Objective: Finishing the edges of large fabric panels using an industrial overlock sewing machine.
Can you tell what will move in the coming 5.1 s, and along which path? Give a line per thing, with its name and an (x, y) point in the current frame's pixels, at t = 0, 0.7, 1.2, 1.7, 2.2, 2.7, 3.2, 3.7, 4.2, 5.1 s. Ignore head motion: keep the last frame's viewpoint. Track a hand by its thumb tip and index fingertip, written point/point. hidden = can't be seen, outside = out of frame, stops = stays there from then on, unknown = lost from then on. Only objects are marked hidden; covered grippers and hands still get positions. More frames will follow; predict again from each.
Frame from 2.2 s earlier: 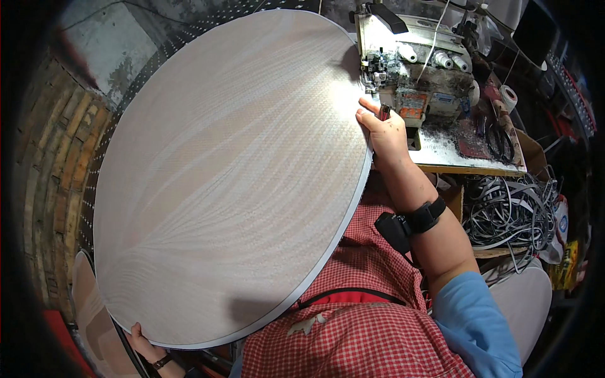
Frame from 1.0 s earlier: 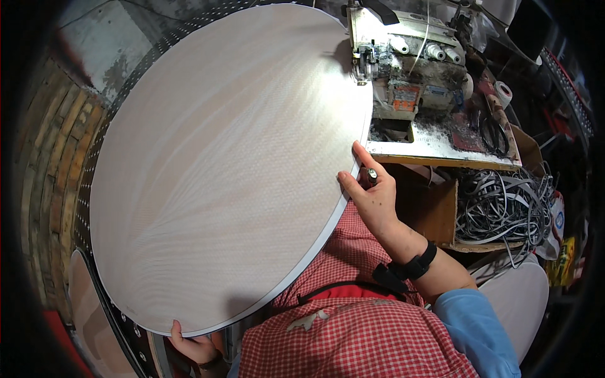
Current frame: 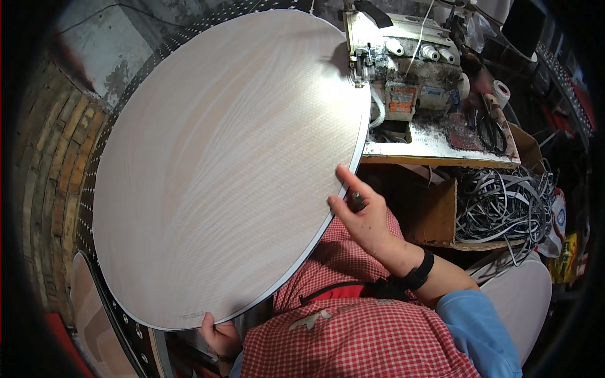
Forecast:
small black and red lighter: (356, 201) (372, 172) (366, 182) (352, 204) (364, 190) (359, 202) (355, 205) (363, 189) stops
left hand: (200, 316)/(195, 297) (191, 323)/(193, 306) (194, 323)/(200, 303) (204, 321)/(209, 301) (216, 320)/(216, 302) (205, 320)/(204, 303) (200, 320)/(199, 303) (206, 319)/(204, 303) (199, 318)/(199, 300) (199, 322)/(200, 306)
right hand: (334, 197)/(343, 165) (345, 175)/(354, 148) (338, 188)/(349, 155) (331, 205)/(339, 167) (340, 191)/(347, 159) (338, 194)/(346, 163) (332, 199)/(342, 166) (338, 192)/(347, 158) (339, 187)/(346, 157) (341, 187)/(348, 158)

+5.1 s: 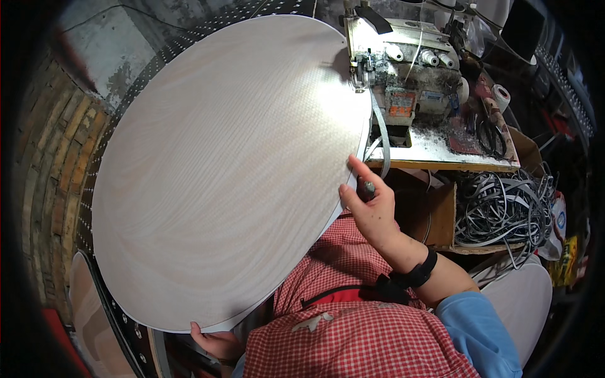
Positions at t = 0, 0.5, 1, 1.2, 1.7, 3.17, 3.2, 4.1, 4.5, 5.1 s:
small black and red lighter: (367, 189) (364, 193) (353, 218) (369, 197) (358, 203) (366, 191) (367, 188) (374, 179) (368, 187) (369, 181)
left hand: (198, 323)/(199, 307) (193, 324)/(195, 306) (200, 323)/(200, 308) (209, 320)/(209, 306) (213, 319)/(209, 301) (198, 318)/(207, 299) (195, 321)/(202, 303) (191, 324)/(191, 307) (211, 321)/(217, 300) (197, 321)/(200, 302)
right hand: (343, 190)/(351, 161) (336, 196)/(345, 166) (335, 212)/(343, 181) (346, 194)/(352, 165) (336, 199)/(344, 169) (339, 194)/(348, 164) (341, 191)/(350, 161) (347, 181)/(354, 152) (343, 190)/(350, 161) (346, 182)/(355, 153)

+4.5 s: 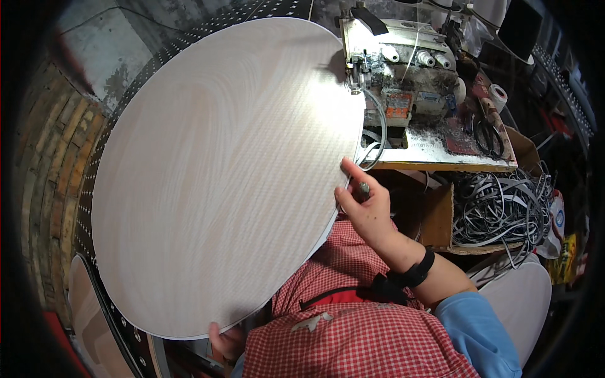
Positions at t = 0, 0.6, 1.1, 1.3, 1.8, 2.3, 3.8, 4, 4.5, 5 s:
small black and red lighter: (362, 190) (363, 183) (358, 201) (351, 211) (356, 199) (351, 203) (361, 194) (349, 211) (343, 223) (362, 188)
left hand: (210, 324)/(216, 303) (197, 324)/(199, 305) (201, 322)/(205, 303) (210, 319)/(215, 301) (197, 320)/(199, 303) (199, 317)/(199, 299) (207, 317)/(213, 295) (209, 316)/(215, 296) (221, 311)/(224, 296) (219, 316)/(225, 297)
right hand: (337, 193)/(343, 164) (340, 185)/(348, 156) (334, 204)/(344, 172) (330, 212)/(339, 177) (332, 204)/(343, 170) (326, 206)/(337, 173) (336, 196)/(343, 166) (331, 204)/(340, 172) (323, 222)/(329, 189) (339, 185)/(343, 162)

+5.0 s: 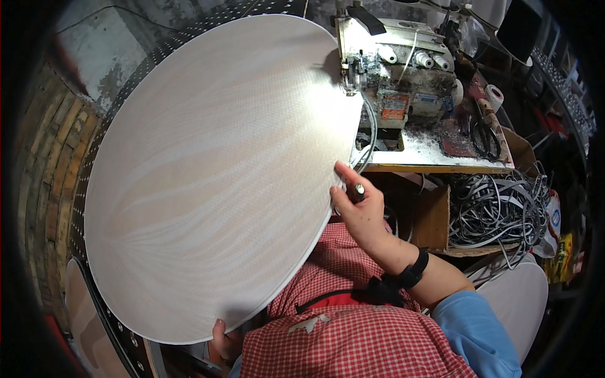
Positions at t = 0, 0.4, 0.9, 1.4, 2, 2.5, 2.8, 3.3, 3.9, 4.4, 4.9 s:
round beige mat with feathery wave pattern: (221, 178) (225, 171) (230, 160) (230, 153) (217, 147) (210, 138) (221, 121) (237, 108) (248, 108) (253, 105) (204, 110)
small black and red lighter: (357, 192) (361, 175) (363, 150) (364, 136) (346, 118) (324, 109) (326, 118) (330, 112) (327, 111) (320, 108) (241, 114)
right hand: (334, 189)/(338, 165) (336, 176)/(342, 151) (340, 148)/(345, 128) (342, 133)/(350, 114) (323, 116)/(325, 117) (298, 109)/(306, 99) (297, 119)/(299, 95) (325, 108)/(313, 115) (329, 94)/(320, 113) (324, 89)/(313, 113) (250, 109)/(253, 113)

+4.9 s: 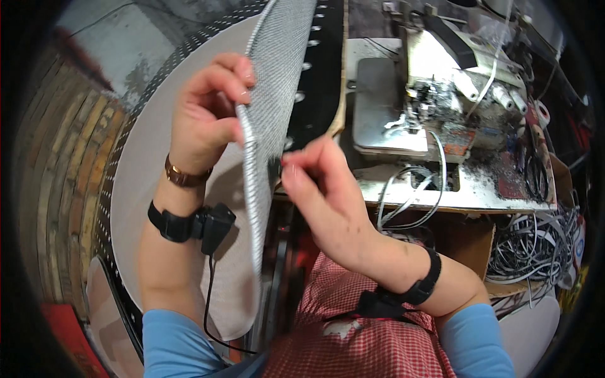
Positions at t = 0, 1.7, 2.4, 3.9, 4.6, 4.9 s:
round beige mat with feathery wave pattern: (232, 165) (541, 338) hidden hidden hidden hidden
round mat with tan and brown arch pattern: (111, 324) (111, 324) (111, 324) (152, 377) (172, 345) (199, 298)
small black and red lighter: (283, 168) hidden hidden hidden (166, 241) (342, 141)

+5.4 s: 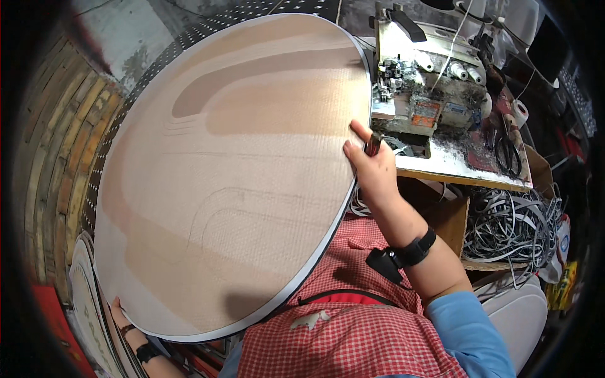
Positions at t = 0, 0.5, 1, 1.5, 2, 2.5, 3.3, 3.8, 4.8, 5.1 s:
round mat with tan and brown arch pattern: (234, 180) (242, 170) (247, 179) (249, 174) stops
small black and red lighter: (373, 145) (389, 125) (396, 123) (391, 170) (383, 190) (369, 217) (392, 180) (390, 176) (388, 185) (394, 180)
left hand: (114, 294)/(120, 289) (129, 303)/(136, 294) (137, 319)/(144, 310) (155, 312)/(160, 302) (173, 313)/(176, 294) (217, 311)/(224, 288) (193, 315)/(193, 298) (214, 315)/(215, 299) (212, 321)/(207, 305) (198, 319)/(199, 298)
right hand: (345, 144)/(352, 125) (367, 124)/(372, 109) (377, 124)/(382, 111) (364, 167)/(381, 140) (355, 188)/(371, 158) (343, 220)/(356, 183) (366, 178)/(375, 153) (365, 174)/(372, 150) (368, 180)/(377, 155) (370, 177)/(380, 153)

